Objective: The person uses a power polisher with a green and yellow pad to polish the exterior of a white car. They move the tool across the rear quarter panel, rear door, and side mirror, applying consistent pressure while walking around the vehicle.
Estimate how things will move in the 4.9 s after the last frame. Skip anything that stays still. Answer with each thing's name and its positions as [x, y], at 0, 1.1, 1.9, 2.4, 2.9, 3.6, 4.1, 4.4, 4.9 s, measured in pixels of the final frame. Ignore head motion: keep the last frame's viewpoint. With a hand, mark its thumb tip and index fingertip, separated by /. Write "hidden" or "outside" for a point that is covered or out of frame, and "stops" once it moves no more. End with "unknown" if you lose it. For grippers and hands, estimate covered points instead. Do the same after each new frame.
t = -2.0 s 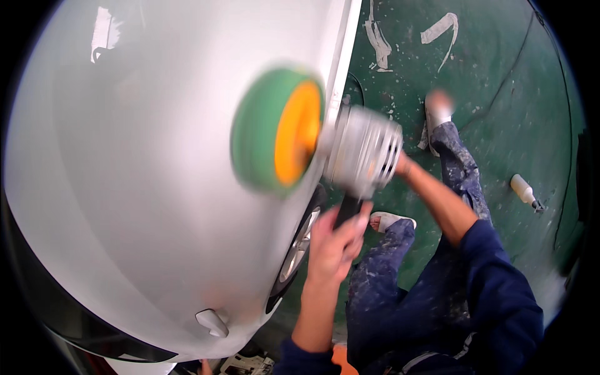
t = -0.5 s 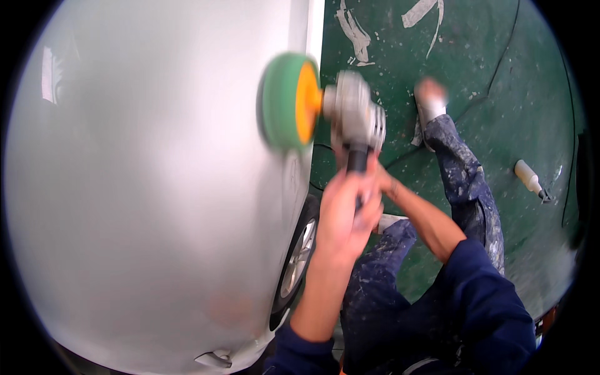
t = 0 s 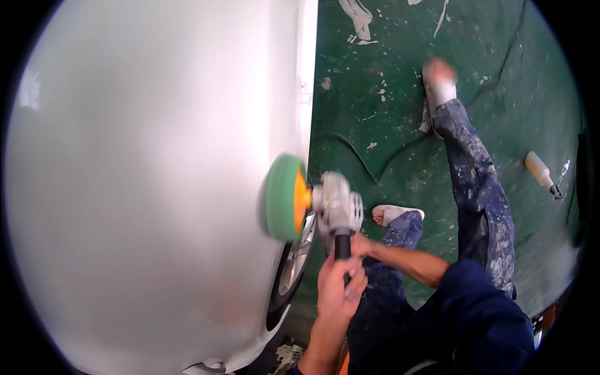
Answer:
red power polisher with green and yellow pad: [333, 204] [342, 166] [339, 196] [349, 41] [340, 156] [339, 22] [341, 173] [357, 51] [355, 33]
left hand: [353, 254]/[357, 244] [357, 190]/[362, 190] [359, 225]/[361, 220] [391, 45]/[384, 52] [375, 151]/[371, 157] [395, 39]/[392, 47] [358, 190]/[357, 195] [377, 81]/[375, 97] [380, 140]/[405, 127]
right hand: [342, 250]/[334, 229] [349, 224]/[345, 208] [350, 241]/[345, 230] [363, 148]/[354, 128] [350, 219]/[343, 206] [371, 142]/[360, 117] [337, 250]/[330, 228] [357, 171]/[354, 149] [375, 135]/[374, 124]

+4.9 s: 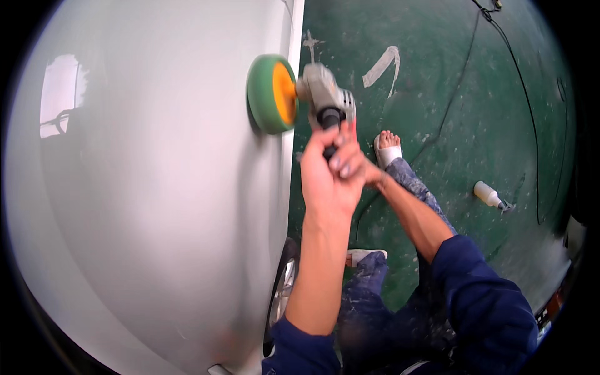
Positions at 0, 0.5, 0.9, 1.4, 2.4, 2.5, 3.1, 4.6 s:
red power polisher with green and yellow pad: [323, 94] [299, 264] [312, 224] [296, 305] [287, 355] [289, 349] [284, 334] [243, 357]
left hand: [332, 131]/[345, 127] [296, 317]/[307, 307] [317, 256]/[322, 260] [303, 356]/[310, 346] outside/[297, 372] outside/[297, 367] [299, 355]/[286, 330] outside/[243, 371]
right hand: [334, 173]/[333, 165] [302, 297]/[300, 290] [315, 280]/[309, 267] [300, 332]/[295, 323] [310, 327]/[306, 315] [311, 322]/[308, 310] [320, 289]/[309, 280] [278, 329]/[265, 313]

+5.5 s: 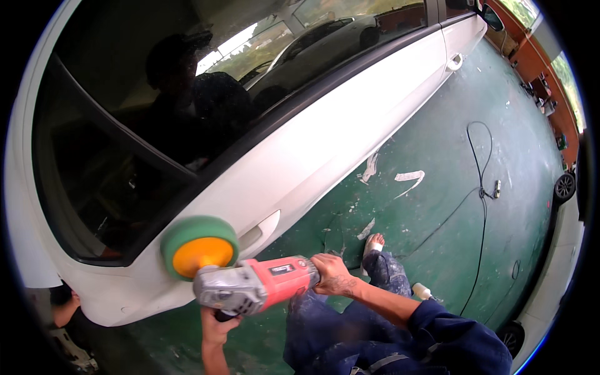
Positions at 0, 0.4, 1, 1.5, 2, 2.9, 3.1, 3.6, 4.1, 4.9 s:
red power polisher with green and yellow pad: [247, 283] [322, 244] [327, 252] [383, 212] [392, 208] [367, 211] [282, 270] [222, 307] [305, 257] [306, 264]
left hand: [241, 319]/[234, 297] [310, 285]/[307, 277] [328, 300]/[307, 276] [374, 261]/[370, 247] [383, 251]/[372, 238] [353, 256]/[341, 248] [282, 293]/[269, 294] [228, 311]/[219, 312] [281, 282]/[270, 286] [293, 274]/[285, 276]
right hand: [310, 282]/[312, 268] [394, 247]/[396, 231] [416, 232]/[418, 216] [448, 213]/[453, 196] [430, 211]/[438, 192] [408, 206]/[409, 192] [353, 248]/[348, 238] [301, 282]/[297, 274] [352, 255]/[344, 234] [347, 242]/[345, 233]

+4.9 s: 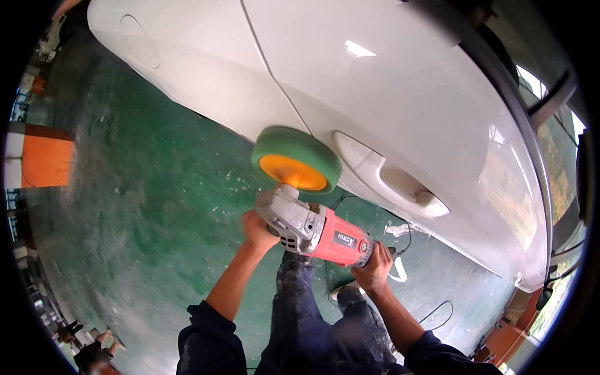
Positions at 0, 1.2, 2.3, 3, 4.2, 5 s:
red power polisher with green and yellow pad: [309, 225] [326, 244] [357, 274] [336, 272] [385, 268] [401, 263]
left hand: [290, 216]/[282, 208] [303, 256]/[296, 254] [304, 297]/[301, 281] [293, 293]/[287, 283] [376, 277]/[380, 263] [399, 273]/[402, 250]
right hand: [355, 256]/[367, 250] [387, 282]/[398, 276] [383, 350]/[399, 329] [379, 335]/[395, 328] [395, 304]/[411, 297] [399, 309]/[417, 300]

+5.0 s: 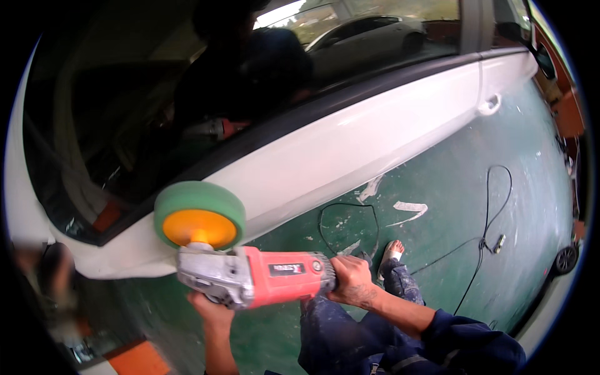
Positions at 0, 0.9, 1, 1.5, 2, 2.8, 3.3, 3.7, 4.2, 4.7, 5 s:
red power polisher with green and yellow pad: [244, 275] [479, 135] [481, 134] [309, 218] [434, 153] [296, 201] [356, 173] [290, 211] [455, 142] [322, 183] [287, 212]
left hand: [239, 282]/[225, 273] [469, 124]/[467, 126] [473, 123]/[471, 126] [291, 239]/[288, 226] [407, 178]/[408, 172] [277, 220]/[272, 214] [324, 195]/[321, 193] [265, 229]/[260, 227] [441, 140]/[437, 137] [300, 209]/[298, 205] [273, 228]/[270, 224]
right hand: [332, 285]/[335, 269] [449, 199]/[451, 197] [448, 201]/[449, 199] [354, 240]/[352, 226] [422, 195]/[419, 189] [347, 209]/[347, 202] [373, 200]/[377, 194] [344, 213]/[344, 204] [424, 176]/[427, 172] [353, 201]/[355, 195] [334, 211]/[332, 203]

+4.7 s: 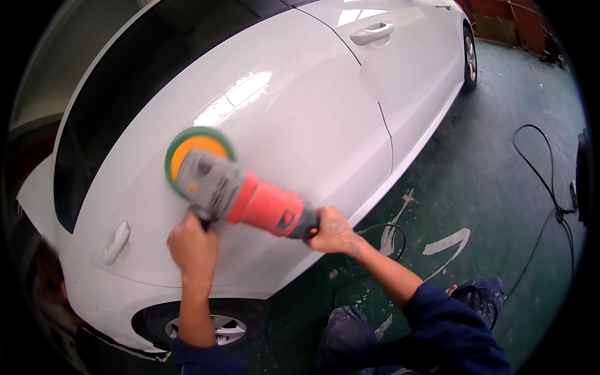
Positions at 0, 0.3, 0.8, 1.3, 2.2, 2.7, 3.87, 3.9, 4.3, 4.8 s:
red power polisher with green and yellow pad: [234, 194] [220, 248] [391, 119] [252, 267] [319, 234] [261, 313] [326, 284] [332, 279] [319, 291] [315, 269]
left hand: [208, 221]/[203, 215] [206, 269]/[199, 260] [363, 124]/[366, 129] [238, 287]/[231, 279] [298, 265]/[294, 258] [262, 324]/[257, 319] [326, 297]/[323, 287] [330, 293]/[328, 283] [321, 297]/[321, 290] [308, 291]/[301, 288]
right hand: [314, 233]/[318, 226] [299, 258]/[295, 249] [394, 194]/[397, 193] [312, 276]/[308, 268] [346, 262]/[342, 254] [319, 304]/[314, 293] [361, 272]/[359, 261] [365, 267]/[363, 256] [357, 280]/[352, 270] [323, 295]/[321, 285]

